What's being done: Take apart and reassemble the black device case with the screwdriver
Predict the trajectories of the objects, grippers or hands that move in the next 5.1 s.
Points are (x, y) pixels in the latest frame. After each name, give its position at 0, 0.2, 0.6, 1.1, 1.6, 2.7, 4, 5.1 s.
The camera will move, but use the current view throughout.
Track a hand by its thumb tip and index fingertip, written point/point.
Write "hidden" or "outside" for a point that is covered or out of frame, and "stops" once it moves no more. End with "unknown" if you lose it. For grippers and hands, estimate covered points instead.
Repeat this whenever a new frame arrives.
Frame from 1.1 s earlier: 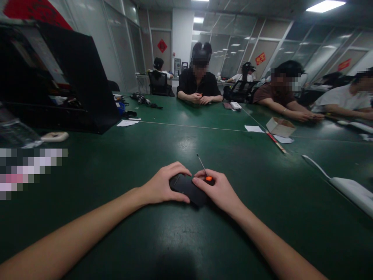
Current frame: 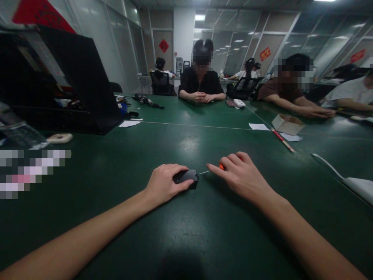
orange and black screwdriver: (222, 167) (223, 168) (210, 177) (203, 178) (196, 180) (208, 176) (195, 168) (195, 168)
black case cover: (185, 176) (185, 177) (185, 176) (187, 183) (186, 186) (175, 147) (161, 146) (193, 184)
black case body with green circuit board: (188, 182) (188, 182) (188, 182) (188, 182) (188, 182) (188, 182) (186, 196) (198, 193)
left hand: (192, 181)/(189, 171) (192, 181)/(189, 171) (191, 182)/(190, 169) (193, 193)/(194, 177) (183, 198)/(188, 179) (170, 153)/(176, 152) (155, 145)/(170, 149) (191, 196)/(194, 173)
right hand: (221, 169)/(209, 165) (223, 170)/(210, 166) (209, 181)/(200, 174) (211, 181)/(203, 174) (209, 182)/(200, 176) (210, 179)/(209, 177) (194, 191)/(189, 185) (201, 178)/(199, 173)

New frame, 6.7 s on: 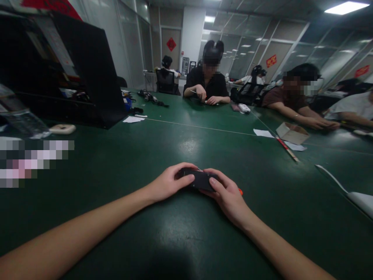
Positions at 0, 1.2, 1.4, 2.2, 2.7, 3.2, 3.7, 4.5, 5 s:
orange and black screwdriver: (240, 191) (240, 191) (240, 191) (220, 179) (221, 172) (230, 165) (223, 185) stops
black case cover: (198, 179) (197, 184) (199, 184) (187, 160) (190, 154) (182, 149) (177, 161) stops
black case body with green circuit board: (198, 184) (194, 185) (196, 185) (182, 162) (186, 154) (179, 151) (171, 160) stops
left hand: (193, 175)/(199, 169) (204, 202)/(207, 179) (207, 208)/(211, 185) (192, 170)/(193, 169) (191, 159)/(191, 161) (184, 153)/(183, 160) (179, 168)/(176, 173) (182, 170)/(176, 174) (181, 171)/(176, 174)
right hand: (209, 178)/(205, 171) (197, 199)/(190, 184) (198, 201)/(192, 184) (215, 183)/(215, 178) (220, 170)/(218, 175) (229, 168)/(227, 168) (221, 189)/(223, 194) (220, 188)/(222, 192) (222, 186)/(224, 189)

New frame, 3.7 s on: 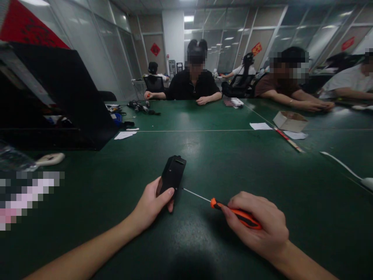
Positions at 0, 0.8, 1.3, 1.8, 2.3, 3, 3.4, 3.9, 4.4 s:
orange and black screwdriver: (223, 207) (220, 209) (220, 208) (219, 201) (218, 199) (225, 196) (223, 199) (219, 201) (212, 209)
black case cover: (172, 178) (173, 180) (173, 180) (172, 178) (172, 179) (175, 183) stops
black case body with green circuit board: (167, 176) (168, 177) (168, 177) (166, 176) (166, 176) (172, 180) stops
left hand: (175, 186)/(173, 191) (178, 188)/(173, 192) (177, 189)/(173, 192) (177, 188)/(172, 192) (176, 187)/(172, 191) (179, 193)/(177, 192) (179, 193)/(177, 192) (180, 192)/(178, 192) (179, 188)/(178, 189)
right hand: (222, 207)/(226, 214) (222, 206)/(224, 212) (223, 205)/(226, 207) (223, 205)/(227, 197) (224, 201)/(225, 193) (231, 205)/(234, 203) (231, 207)/(232, 205) (228, 212)/(224, 208) (226, 224)/(214, 222)

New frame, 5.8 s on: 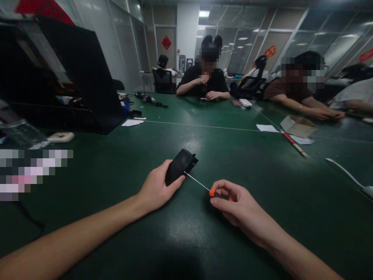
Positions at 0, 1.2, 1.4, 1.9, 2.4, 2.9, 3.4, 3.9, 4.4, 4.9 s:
orange and black screwdriver: (213, 193) (211, 208) (208, 204) (209, 204) (203, 192) (215, 203) (216, 197) (214, 195) (215, 195) (236, 177)
black case cover: (179, 168) (181, 170) (181, 170) (182, 172) (183, 176) (183, 176) (182, 175) (190, 186) (192, 203) (186, 190)
black case body with green circuit board: (183, 170) (184, 173) (184, 173) (185, 175) (185, 178) (185, 178) (177, 175) (188, 191) (193, 211) (191, 198)
left hand: (184, 176)/(179, 168) (184, 179)/(180, 170) (185, 180)/(180, 170) (186, 182)/(182, 174) (185, 185)/(181, 174) (184, 185)/(180, 175) (179, 174)/(192, 172) (194, 196)/(186, 171) (195, 220)/(198, 191) (194, 197)/(194, 182)
right hand: (207, 196)/(208, 194) (204, 190)/(202, 210) (202, 195)/(204, 208) (204, 194)/(198, 204) (208, 203)/(200, 193) (223, 209)/(204, 190) (199, 198)/(197, 190) (204, 201)/(203, 198) (205, 202)/(204, 203) (234, 179)/(219, 174)

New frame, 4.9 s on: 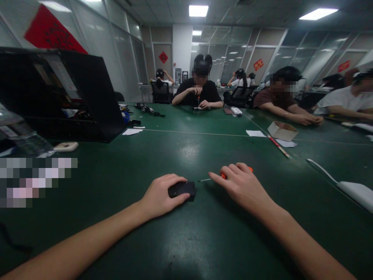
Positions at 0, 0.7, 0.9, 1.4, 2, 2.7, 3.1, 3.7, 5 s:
orange and black screwdriver: (224, 176) (220, 180) (220, 180) (199, 194) (203, 189) (209, 184) (192, 188) (194, 186) (231, 198)
black case cover: (182, 189) (182, 189) (182, 190) (183, 190) (185, 194) (182, 194) (183, 193) (184, 194) (173, 159)
left hand: (188, 195)/(188, 183) (188, 195)/(188, 182) (188, 195)/(188, 182) (189, 197)/(188, 185) (190, 204)/(192, 187) (179, 203)/(185, 187) (180, 204)/(186, 187) (181, 203)/(188, 186) (172, 161)/(181, 159)
right hand: (223, 178)/(210, 174) (220, 182)/(208, 178) (220, 183)/(208, 178) (209, 194)/(200, 191) (204, 190)/(195, 181) (208, 191)/(197, 183) (205, 189)/(196, 184) (204, 189)/(199, 186) (192, 201)/(190, 195)

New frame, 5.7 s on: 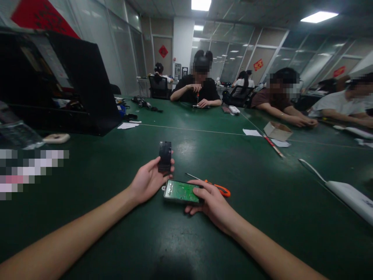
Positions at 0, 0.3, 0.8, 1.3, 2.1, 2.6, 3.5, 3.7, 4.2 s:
black case cover: (165, 156) (183, 176) (186, 187) (186, 184) (188, 180) (185, 183) (186, 173) (187, 173) (189, 171)
black case body with green circuit board: (183, 192) (189, 191) (191, 197) (187, 193) (186, 188) (185, 190) (184, 176) (185, 176) (184, 171)
left hand: (163, 158)/(173, 155) (179, 187)/(184, 167) (182, 199)/(187, 178) (182, 193)/(185, 175) (175, 174)/(182, 170) (181, 182)/(183, 170) (196, 183)/(197, 175) (192, 176)/(197, 176) (198, 190)/(198, 177)
right hand: (192, 188)/(187, 183) (194, 183)/(190, 180) (193, 184)/(189, 180) (196, 184)/(189, 177) (200, 178)/(194, 174) (196, 185)/(192, 175) (191, 190)/(185, 180) (190, 188)/(183, 183) (189, 187)/(182, 183)

